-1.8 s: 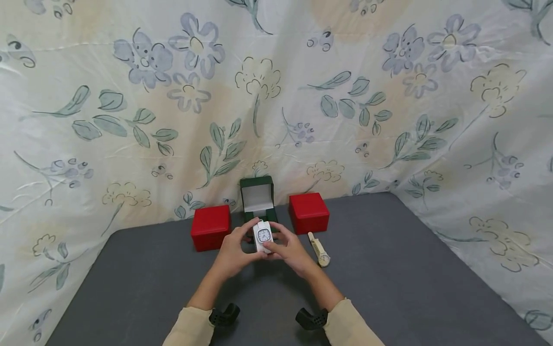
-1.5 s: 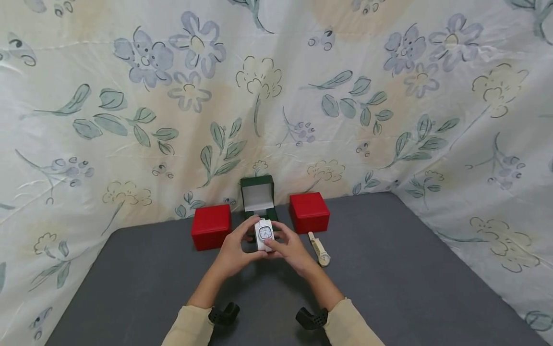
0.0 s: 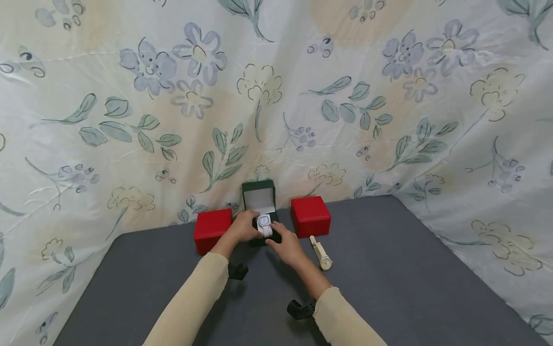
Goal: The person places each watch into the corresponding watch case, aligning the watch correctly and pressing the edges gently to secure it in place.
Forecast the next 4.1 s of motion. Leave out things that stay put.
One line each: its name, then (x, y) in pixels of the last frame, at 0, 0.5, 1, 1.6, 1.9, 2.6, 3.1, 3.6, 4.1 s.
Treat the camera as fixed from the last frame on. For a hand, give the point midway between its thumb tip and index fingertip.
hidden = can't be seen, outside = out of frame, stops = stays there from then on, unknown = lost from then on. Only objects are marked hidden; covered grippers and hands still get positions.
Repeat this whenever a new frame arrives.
green watch box: (260, 211) (260, 211) (260, 211) (260, 211) (260, 211) (262, 214) (265, 222) stops
left hand: (263, 225) (263, 224) (261, 226) (261, 229) (254, 210) (251, 189) (258, 220) (258, 229) (259, 229)
right hand: (270, 233) (270, 233) (270, 236) (267, 238) (270, 237) (271, 236) (282, 225) (277, 229) (281, 226)

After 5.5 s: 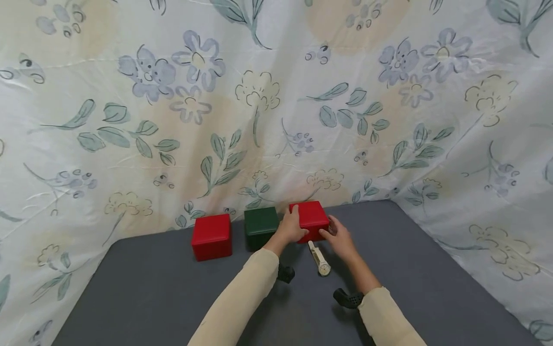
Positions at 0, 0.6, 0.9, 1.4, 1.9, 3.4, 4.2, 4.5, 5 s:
red watch box: (309, 221) (310, 220) (310, 218) (307, 214) stops
white watch cushion: hidden (310, 224) (310, 224) (310, 224) (311, 223) (312, 215) (289, 229) (283, 242) (282, 245)
left hand: (305, 219) (303, 212) (300, 204) (299, 205) (309, 227) (313, 217) (292, 228) (286, 242) (285, 245)
right hand: (328, 223) (323, 230) (323, 230) (323, 231) (323, 233) (322, 231) (324, 230) (329, 228) (321, 244)

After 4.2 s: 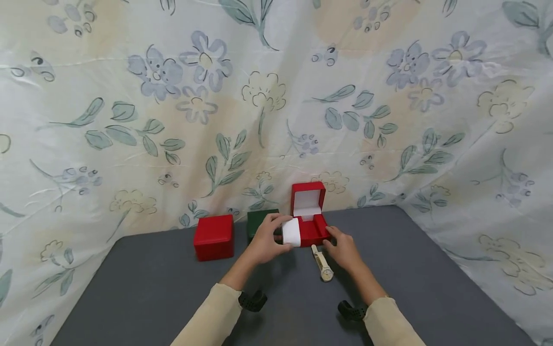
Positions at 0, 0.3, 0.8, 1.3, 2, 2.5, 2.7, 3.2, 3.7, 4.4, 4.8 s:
gold watch with cream strap: (324, 267) (324, 267) (324, 267) (324, 267) (319, 256) (313, 258) (312, 258) (306, 260) (302, 249) (295, 244) (294, 244)
white watch cushion: (291, 233) (285, 246) (284, 249) (285, 251) (289, 259) (293, 269) (294, 275) (294, 275) (291, 257) (285, 249) (281, 248)
left hand: (295, 232) (288, 246) (287, 249) (288, 251) (293, 257) (297, 268) (297, 273) (299, 272) (296, 253) (288, 244) (288, 244)
right hand: (328, 235) (333, 233) (324, 249) (322, 266) (318, 260) (312, 260) (310, 260) (306, 267) (304, 253) stops

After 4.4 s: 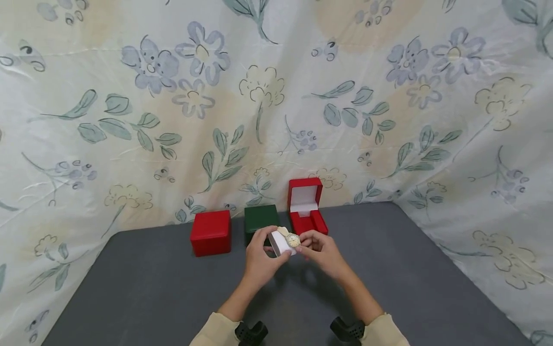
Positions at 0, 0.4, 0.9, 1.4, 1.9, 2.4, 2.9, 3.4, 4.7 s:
gold watch with cream strap: (292, 239) (291, 239) (287, 236) (283, 233) (294, 247) (297, 245) (295, 246) (297, 245) (311, 212)
white watch cushion: (282, 244) (278, 244) (277, 240) (273, 239) (288, 246) (292, 246) (291, 244) (295, 246) (310, 215)
left hand: (285, 240) (285, 239) (281, 235) (277, 234) (289, 241) (291, 243) (292, 244) (295, 247) (311, 217)
right hand: (300, 247) (297, 247) (295, 245) (291, 250) (296, 244) (298, 243) (295, 242) (297, 241) (316, 214)

